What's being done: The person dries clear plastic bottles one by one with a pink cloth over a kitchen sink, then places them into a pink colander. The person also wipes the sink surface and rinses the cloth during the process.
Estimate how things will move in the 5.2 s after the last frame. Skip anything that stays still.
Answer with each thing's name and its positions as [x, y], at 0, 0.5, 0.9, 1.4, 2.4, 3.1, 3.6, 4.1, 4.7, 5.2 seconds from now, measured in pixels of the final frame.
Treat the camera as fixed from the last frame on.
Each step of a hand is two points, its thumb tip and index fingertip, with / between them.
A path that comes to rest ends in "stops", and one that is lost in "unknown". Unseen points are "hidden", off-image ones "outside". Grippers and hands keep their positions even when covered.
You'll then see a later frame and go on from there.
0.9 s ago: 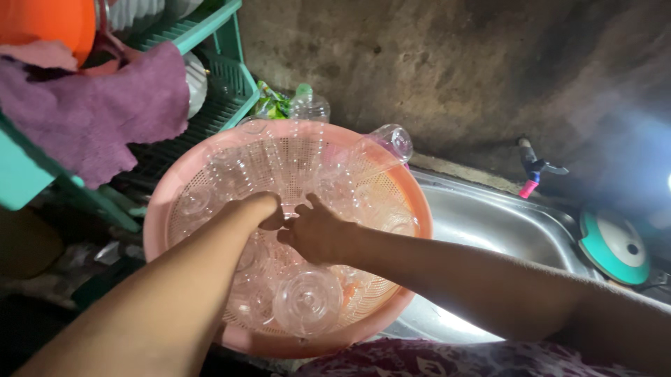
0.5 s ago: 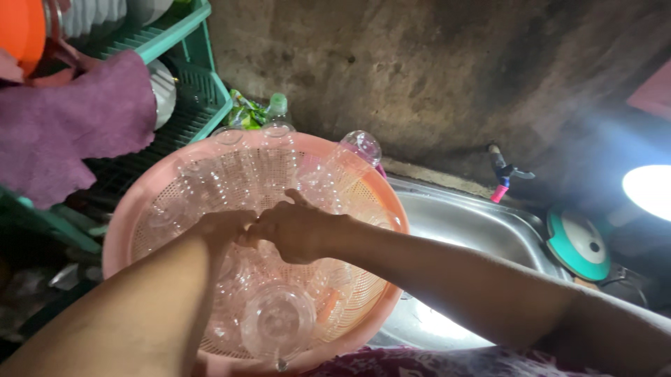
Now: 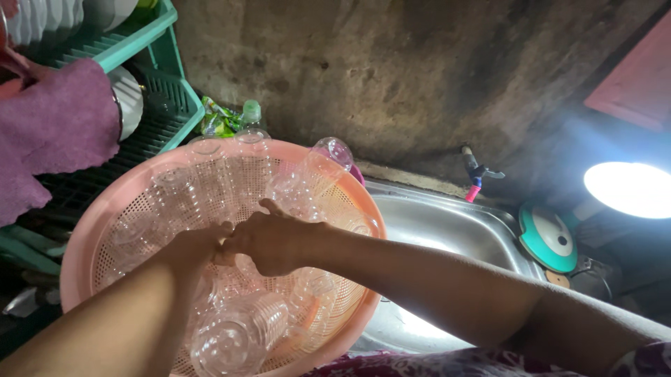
clear ribbed plastic bottle: [239, 333] [239, 333] [239, 333] [239, 333] [239, 333] [239, 333] [239, 333] [268, 294] [273, 295] [275, 293]
clear plastic bottle: [180, 201] [180, 201] [177, 198] [172, 188] [182, 152] [189, 146] [190, 169] stops
left hand: [220, 265]/[215, 240] [225, 266]/[217, 232] [230, 267]/[222, 224] [230, 269]/[222, 217] [227, 252]/[222, 190] [218, 238]/[228, 179] [238, 262]/[236, 254] [227, 281]/[228, 277] [230, 300]/[233, 291] [234, 298]/[237, 288]
right hand: [267, 255]/[220, 256] [267, 247]/[231, 249] [258, 233]/[227, 225] [262, 228]/[227, 218] [254, 199]/[239, 179] [244, 217]/[255, 175] [261, 218]/[257, 193] [262, 224]/[254, 199] [266, 241]/[257, 199] [267, 257]/[257, 201]

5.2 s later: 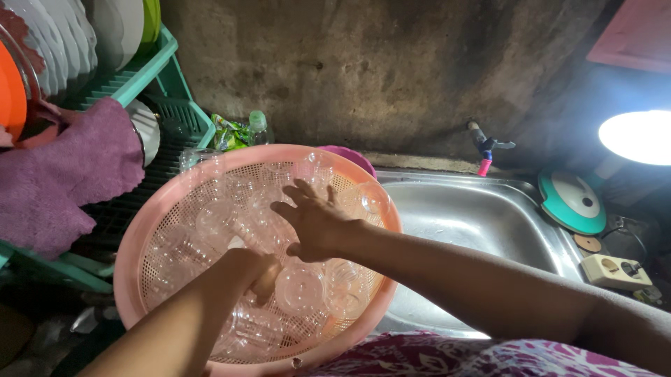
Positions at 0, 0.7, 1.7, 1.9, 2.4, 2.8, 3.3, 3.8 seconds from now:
clear ribbed plastic bottle: [301, 288] [303, 276] [295, 270] [302, 285] [315, 276] [307, 253] [324, 260] [314, 239]
clear plastic bottle: [312, 176] [312, 176] [303, 189] [315, 181] [284, 189] [270, 183] [275, 179] [287, 176]
left hand: [265, 299]/[266, 289] [262, 298]/[263, 286] [263, 292]/[262, 275] [262, 298]/[258, 279] [276, 318]/[267, 295] [271, 296]/[281, 271] [319, 330]/[318, 278] [288, 327]/[319, 272]
right hand: [290, 255]/[274, 204] [310, 236]/[292, 190] [304, 178]/[308, 146] [313, 163]/[333, 121] [283, 195]/[301, 145] [292, 209]/[296, 148] [290, 211]/[303, 151] [300, 199]/[320, 146]

